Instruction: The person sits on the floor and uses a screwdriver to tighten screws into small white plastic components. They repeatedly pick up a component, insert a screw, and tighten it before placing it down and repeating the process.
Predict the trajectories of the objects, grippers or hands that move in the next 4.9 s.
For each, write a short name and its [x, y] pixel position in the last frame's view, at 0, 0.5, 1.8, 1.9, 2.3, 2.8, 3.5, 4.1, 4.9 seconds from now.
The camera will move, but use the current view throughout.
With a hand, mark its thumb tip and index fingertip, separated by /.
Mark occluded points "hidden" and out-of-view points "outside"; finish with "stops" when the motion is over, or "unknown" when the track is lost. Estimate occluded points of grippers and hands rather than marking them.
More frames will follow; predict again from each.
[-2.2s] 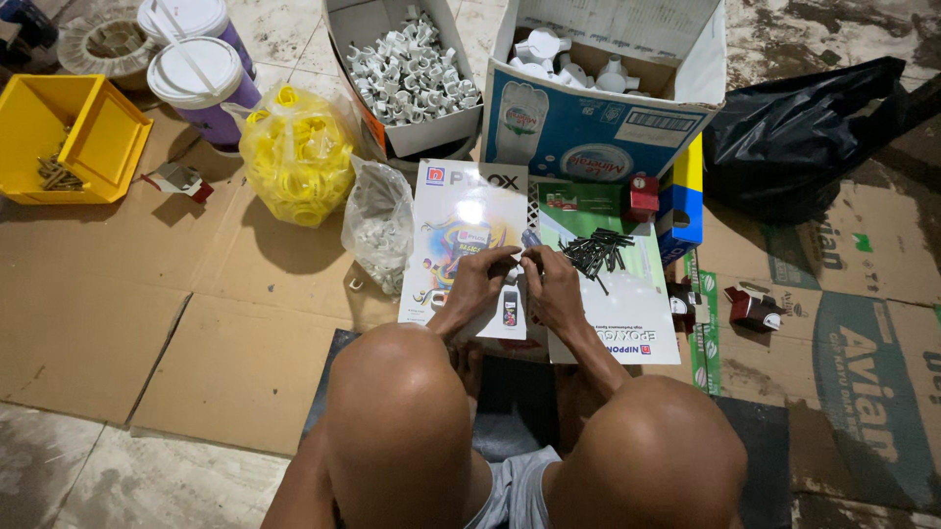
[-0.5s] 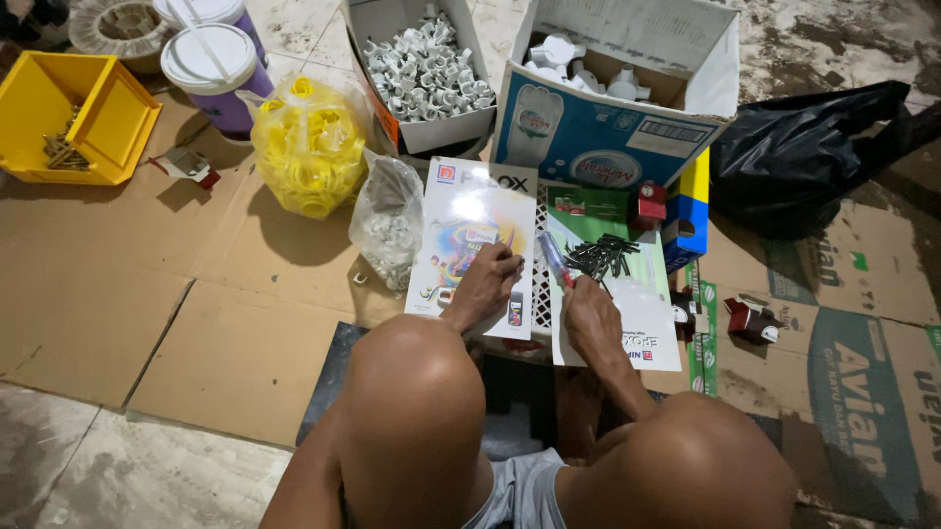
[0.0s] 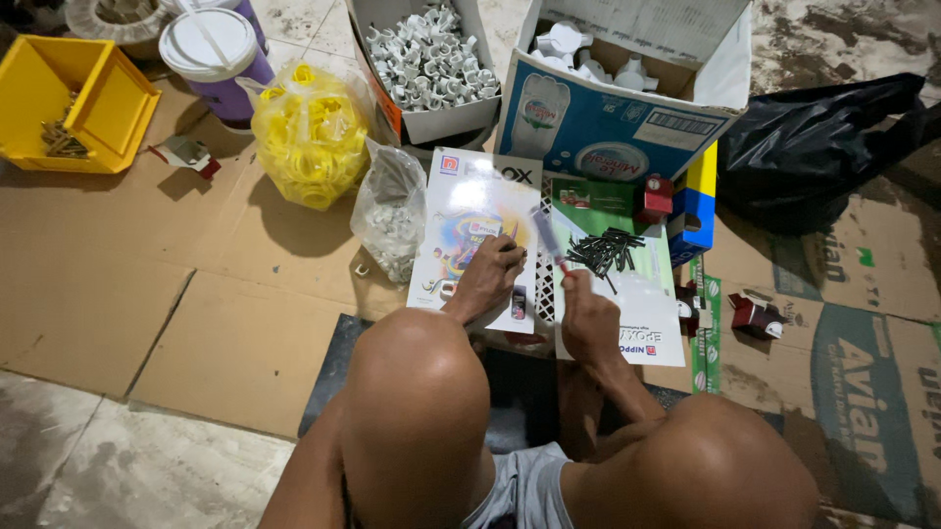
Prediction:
blue-handled screwdriver: [556, 253] [553, 261] [544, 271] [553, 267] [560, 261] [545, 265] stops
small white plastic clip: [520, 256] [518, 258] [516, 257] [517, 261] [506, 259] [497, 250] [497, 239] [501, 241] [491, 242]
left hand: [523, 261]/[522, 264] [515, 268]/[518, 272] [520, 261]/[521, 266] [517, 262]/[519, 265] [514, 250]/[504, 215] [499, 237]/[501, 227] [508, 239]/[505, 224] [513, 247]/[509, 230] [499, 244]/[501, 234]
right hand: [567, 281]/[565, 284] [560, 295]/[563, 297] [557, 288]/[560, 303] [560, 289]/[562, 303] [572, 275]/[572, 295] [590, 268]/[599, 257] [592, 270]/[600, 263] [611, 280]/[614, 281] [586, 259]/[580, 251]

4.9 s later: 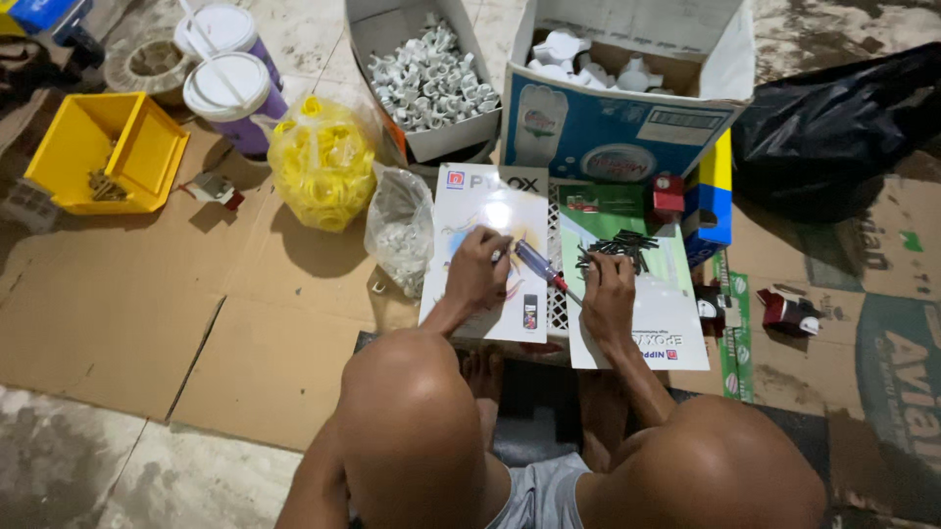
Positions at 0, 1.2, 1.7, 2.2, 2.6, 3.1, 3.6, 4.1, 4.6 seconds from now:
left hand: [507, 254]/[509, 244] [482, 294]/[480, 278] [532, 275]/[533, 248] [526, 274]/[531, 249] [525, 273]/[530, 250] [529, 267]/[531, 258] stops
right hand: [595, 265]/[589, 257] [587, 272]/[582, 263] [561, 271]/[554, 268] [549, 265]/[534, 259] [545, 264]/[530, 262] [533, 263]/[540, 245] [568, 277]/[569, 267] [564, 280]/[563, 267] [561, 287]/[556, 279]

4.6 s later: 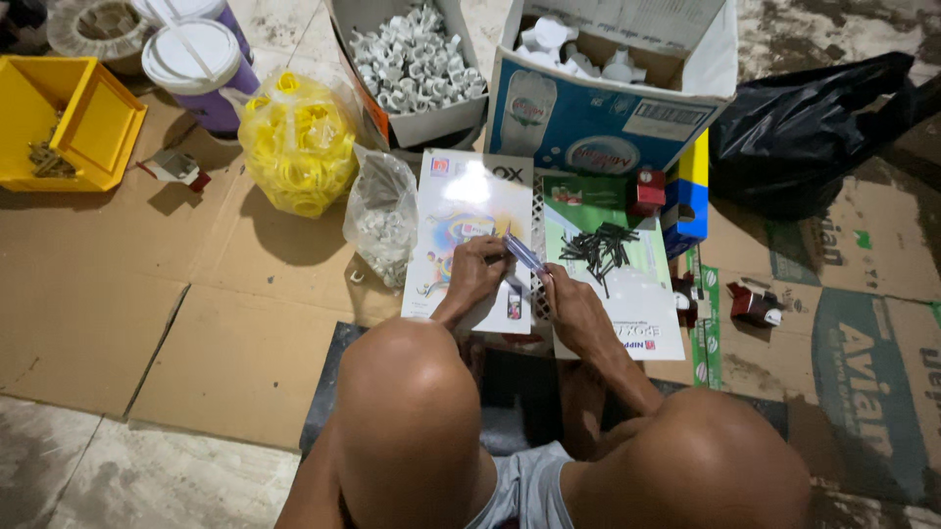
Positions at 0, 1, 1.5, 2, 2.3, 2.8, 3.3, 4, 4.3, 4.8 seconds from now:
blue-handled screwdriver: [538, 267] [543, 271] [538, 263] [556, 250] [548, 256] stops
small white plastic clip: [507, 256] [513, 259] [512, 258] [510, 253] [496, 240] [498, 241] [506, 260] hidden hidden hidden
left hand: [509, 257]/[514, 254] [512, 259]/[516, 250] [511, 261]/[515, 254] [509, 250]/[512, 243] [493, 230]/[499, 218] [490, 231]/[498, 221] [504, 276]/[512, 260] [421, 66]/[395, 46] [396, 163]/[390, 170] [382, 249]/[376, 229]
right hand: [548, 277]/[543, 269] [558, 277]/[549, 286] [549, 281]/[534, 280] [569, 258]/[555, 263] [552, 262]/[555, 265] [547, 269]/[556, 264] stops

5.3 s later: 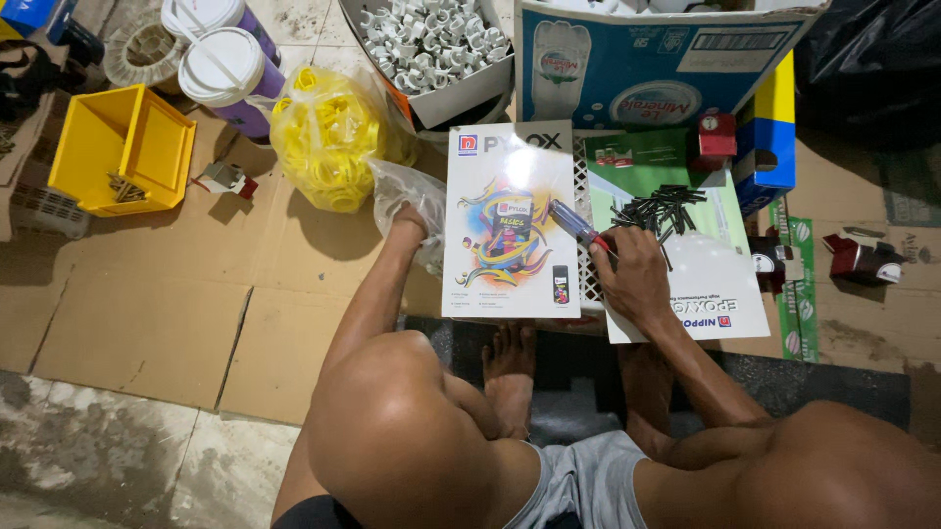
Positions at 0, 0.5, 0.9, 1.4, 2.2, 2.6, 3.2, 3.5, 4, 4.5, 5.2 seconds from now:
handful of white plastic clips: hidden hidden hidden hidden hidden hidden [458, 230] [559, 232] [578, 244] [571, 243] [568, 243]
left hand: [423, 242]/[415, 214] [432, 210]/[418, 209] [427, 239]/[413, 213] [431, 232]/[429, 222] [412, 234]/[403, 225] [407, 218]/[397, 202] [414, 237]/[427, 208] [496, 227]/[512, 210] [498, 240]/[516, 218] [513, 237]/[521, 214] [527, 223]/[528, 213]
right hand: [594, 247]/[602, 239] [592, 248]/[600, 241] [593, 250]/[601, 242] [591, 251]/[599, 243] [591, 248]/[601, 242] [591, 248]/[600, 242] [591, 248]/[599, 241] [592, 249]/[602, 242] [594, 249]/[602, 242] [600, 246]/[609, 241] [688, 226]/[715, 211]

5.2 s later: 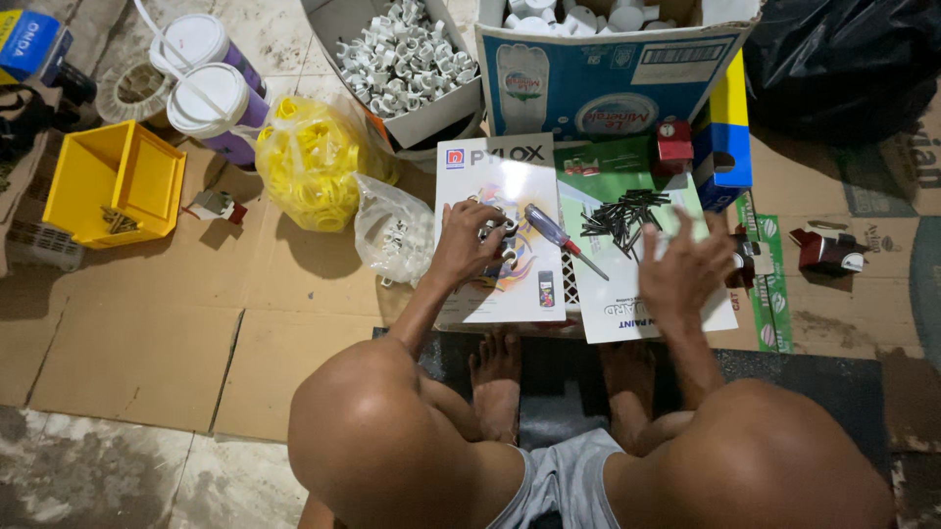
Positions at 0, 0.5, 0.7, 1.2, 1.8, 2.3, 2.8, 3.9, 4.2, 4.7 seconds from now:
small white plastic clip: hidden hidden hidden hidden hidden [508, 215] [505, 216] hidden hidden [540, 241]
handful of white plastic clips: [497, 241] [464, 237] stops
left hand: [503, 232]/[504, 222] [494, 225]/[494, 201] [493, 224]/[495, 208] [489, 219]/[488, 213] [489, 220]/[488, 211] [517, 222]/[518, 201] [508, 218]/[512, 207] [548, 246]/[549, 231] [543, 244]/[548, 234] [543, 247]/[541, 233]
right hand: [651, 226]/[676, 211] [631, 251]/[676, 219] [641, 251]/[682, 225] [622, 358]/[648, 253] [615, 347]/[650, 256] [549, 252]/[548, 235] [505, 242]/[508, 218] [612, 236]/[625, 219] [613, 238]/[625, 221] [568, 229]/[573, 220]

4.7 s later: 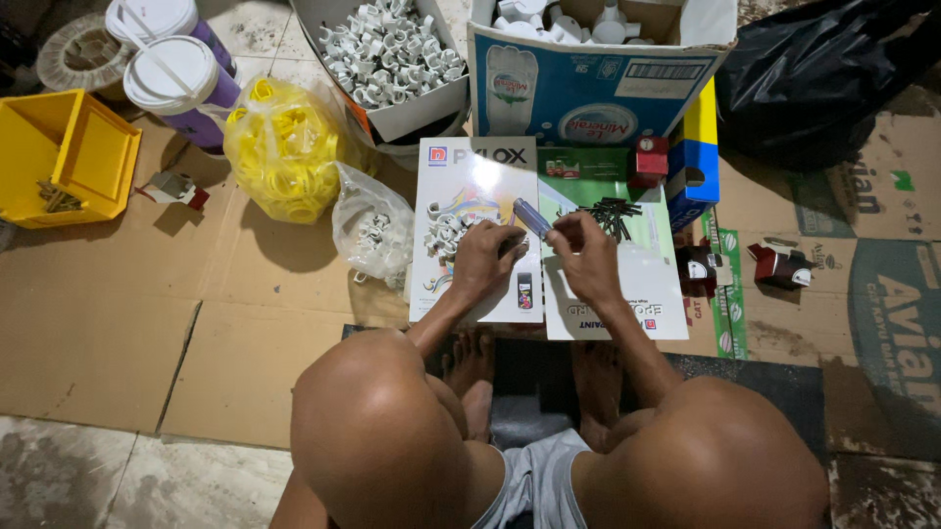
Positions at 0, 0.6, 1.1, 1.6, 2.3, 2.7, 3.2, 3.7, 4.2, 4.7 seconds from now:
blue-handled screwdriver: [548, 235] [548, 235] [548, 235] [548, 235] [548, 240] [559, 232] [566, 243] [558, 251] stops
left hand: [523, 249]/[522, 235] [519, 251]/[522, 239] [522, 250]/[525, 239] [524, 250]/[523, 239] [524, 252]/[528, 245] [527, 251]/[528, 247] [527, 254]/[526, 250] [520, 254]/[521, 256] stops
right hand: [550, 232]/[555, 223] [532, 244]/[524, 223] [532, 234]/[530, 226] [533, 244]/[531, 239] [566, 256]/[568, 244] [575, 249]/[576, 248] [583, 259]/[572, 257] [577, 262]/[569, 271] [567, 267]/[563, 279] [566, 276]/[561, 279]

